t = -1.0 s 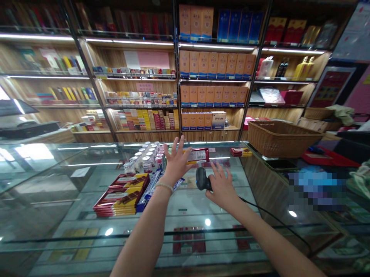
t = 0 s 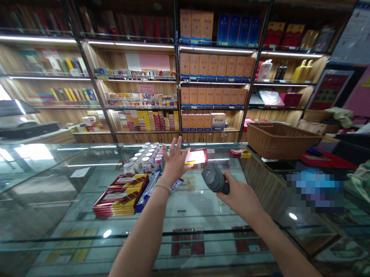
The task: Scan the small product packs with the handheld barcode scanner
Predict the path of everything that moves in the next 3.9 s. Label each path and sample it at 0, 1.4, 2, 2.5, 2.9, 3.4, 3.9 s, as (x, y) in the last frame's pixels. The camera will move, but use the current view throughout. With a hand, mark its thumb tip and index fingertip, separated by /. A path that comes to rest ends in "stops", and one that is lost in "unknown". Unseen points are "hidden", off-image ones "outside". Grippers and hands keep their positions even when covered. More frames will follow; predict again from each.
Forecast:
black handheld barcode scanner: (219, 181) (208, 182) (207, 187) (213, 190) stops
right hand: (222, 192)/(222, 183) (210, 188)/(211, 181) (205, 197)/(208, 184) (208, 165)/(208, 147) (209, 163)/(207, 149) (205, 166)/(204, 152) (206, 162)/(208, 148)

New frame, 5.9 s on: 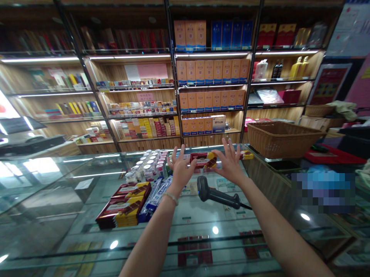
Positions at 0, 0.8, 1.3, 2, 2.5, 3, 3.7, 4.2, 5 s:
red and yellow chocolate bar: (203, 160) (206, 159) (212, 155) (241, 149) (257, 148) (255, 141) (245, 143) (245, 144) (244, 151)
left hand: (195, 159)/(195, 164) (195, 169)/(193, 152) (199, 166)/(196, 150) (224, 161)/(220, 147) (243, 161)/(237, 149) (243, 152)/(236, 143) (236, 152)/(230, 146) stops
right hand: (212, 167)/(213, 153) (215, 166)/(215, 152) (219, 163)/(219, 148) (243, 160)/(240, 145) (261, 160)/(257, 146) (258, 150)/(253, 141) (250, 151)/(244, 142) (250, 152)/(245, 145) (249, 153)/(245, 148)

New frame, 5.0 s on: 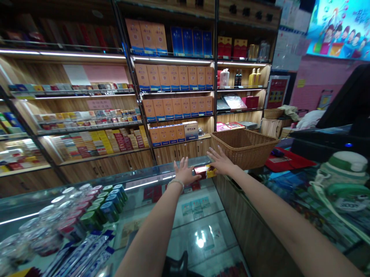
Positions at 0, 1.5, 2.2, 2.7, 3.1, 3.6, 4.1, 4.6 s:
left hand: (201, 175)/(194, 169) (181, 180)/(175, 161) (147, 200)/(142, 177) (124, 231)/(120, 203) (100, 248)/(101, 216) outside/(9, 264) outside outside
right hand: (216, 172)/(212, 166) (195, 176)/(191, 162) (168, 193)/(167, 174) (150, 222)/(154, 197) (130, 241)/(136, 211) outside/(90, 243) outside outside

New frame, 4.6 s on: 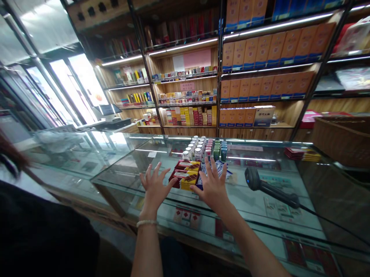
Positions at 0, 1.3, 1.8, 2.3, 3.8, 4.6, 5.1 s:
red and yellow chocolate bar: (185, 175) (185, 176) (205, 156) (239, 146) (251, 139) (255, 140) (254, 143)
left hand: (173, 177)/(169, 170) (175, 178)/(172, 173) (195, 163)/(188, 158) (229, 153)/(220, 146) (242, 144)/(233, 139) (247, 148)/(239, 132) (248, 153)/(246, 137)
right hand: (191, 183)/(200, 172) (194, 181)/(199, 171) (215, 165)/(219, 155) (252, 156)/(256, 146) (261, 148)/(262, 144) (266, 145)/(263, 147) (264, 146)/(263, 148)

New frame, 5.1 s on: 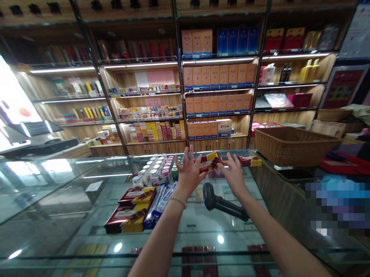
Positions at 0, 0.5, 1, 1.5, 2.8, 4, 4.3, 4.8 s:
black handheld barcode scanner: (223, 204) (223, 204) (223, 204) (223, 204) (223, 204) (223, 204) (216, 201) (217, 197)
red and yellow chocolate bar: (209, 162) (204, 164) (199, 165) (202, 165) (207, 164) (204, 162) stops
left hand: (205, 173)/(201, 157) (206, 169)/(200, 155) (204, 169)/(198, 155) (206, 172)/(201, 156) (202, 173)/(194, 152) (199, 171)/(194, 156) stops
right hand: (217, 163)/(217, 166) (205, 172)/(207, 168) (214, 164)/(210, 157) (215, 171)/(211, 154) (219, 169)/(219, 156) (216, 194)/(219, 172) (216, 209)/(219, 194) (219, 204)/(219, 196)

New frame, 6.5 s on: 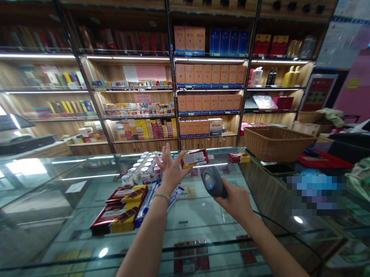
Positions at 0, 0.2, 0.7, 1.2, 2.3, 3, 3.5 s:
black handheld barcode scanner: (217, 186) (212, 186) (208, 194) (208, 197) (214, 200) stops
red and yellow chocolate bar: (195, 158) (194, 158) (194, 158) (194, 158) (199, 162) (203, 163) (201, 165)
left hand: (191, 168)/(185, 154) (191, 167)/(184, 153) (190, 167)/(184, 153) (191, 167)/(185, 154) (194, 170)/(190, 156) (198, 174)/(195, 152) (198, 173)/(197, 159)
right hand: (216, 194)/(216, 185) (214, 194)/(214, 185) (208, 201)/(211, 193) (207, 206)/(209, 196) (209, 168)/(209, 150) (211, 170)/(211, 156) (206, 174)/(206, 158)

